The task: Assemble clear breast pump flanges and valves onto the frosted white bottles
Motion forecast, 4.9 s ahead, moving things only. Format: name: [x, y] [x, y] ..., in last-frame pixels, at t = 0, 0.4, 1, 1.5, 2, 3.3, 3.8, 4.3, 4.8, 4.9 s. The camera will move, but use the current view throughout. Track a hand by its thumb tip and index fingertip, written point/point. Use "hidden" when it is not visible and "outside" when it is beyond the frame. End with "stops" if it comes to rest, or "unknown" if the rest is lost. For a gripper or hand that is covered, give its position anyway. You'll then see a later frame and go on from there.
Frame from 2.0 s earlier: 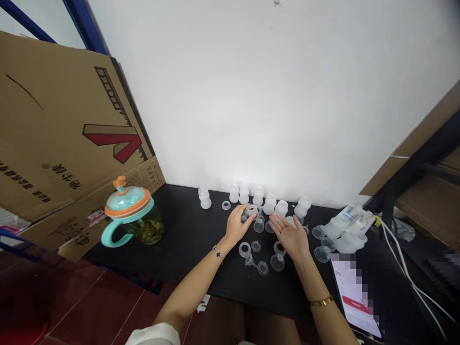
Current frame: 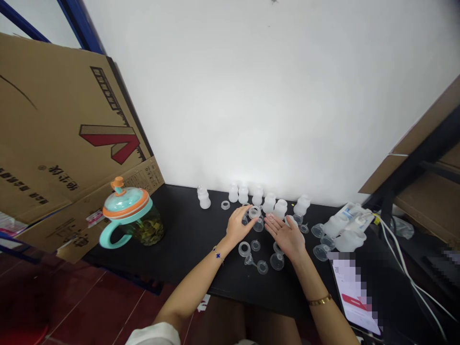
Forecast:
clear plastic ring collar: [254, 212] [259, 216] [261, 218] [262, 220] [263, 221] stops
left hand: [257, 217]/[254, 206] [259, 222]/[257, 209] [261, 224]/[261, 211] [262, 226]/[262, 213] [264, 227]/[263, 214] [263, 226]/[266, 215] [262, 224]/[265, 222] stops
right hand: [284, 216]/[273, 212] [279, 216]/[266, 214] [277, 216]/[263, 215] [278, 216]/[263, 215] [277, 217]/[265, 215] [268, 223]/[267, 219] stops

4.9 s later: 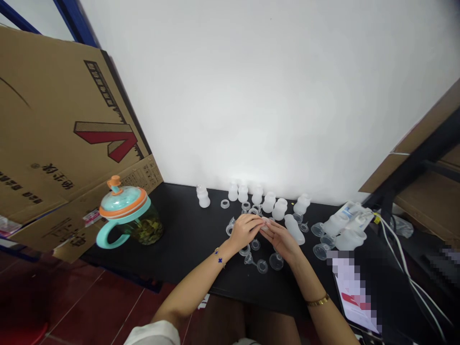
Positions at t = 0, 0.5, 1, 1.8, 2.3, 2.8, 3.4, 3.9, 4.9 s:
clear plastic ring collar: [264, 222] [260, 223] [257, 222] [255, 219] [254, 222] [257, 223] [262, 223] stops
left hand: [261, 224]/[265, 223] [260, 221]/[260, 219] [256, 216]/[257, 216] [256, 216]/[259, 216] [258, 217]/[256, 220] [257, 216]/[261, 217] [256, 215]/[256, 207] [264, 224]/[261, 216] [261, 224]/[264, 222]
right hand: [266, 224]/[265, 219] [271, 219]/[266, 215] [271, 219]/[266, 217] [270, 220]/[266, 218] [265, 224]/[264, 218] [261, 232]/[260, 218] [265, 222]/[264, 222] stops

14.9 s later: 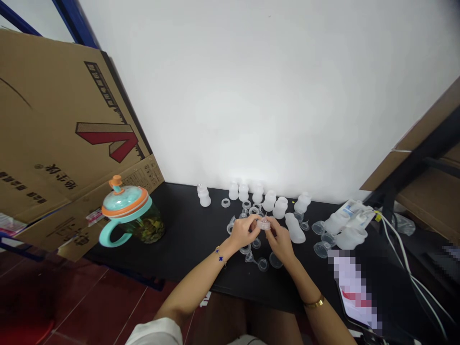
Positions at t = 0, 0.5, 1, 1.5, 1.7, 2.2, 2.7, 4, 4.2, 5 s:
left hand: [259, 225]/[261, 220] [258, 224]/[261, 220] [258, 226]/[260, 223] [257, 226]/[260, 225] [257, 226]/[259, 226] [259, 224]/[256, 229] [259, 223]/[257, 229] [262, 219]/[264, 218] stops

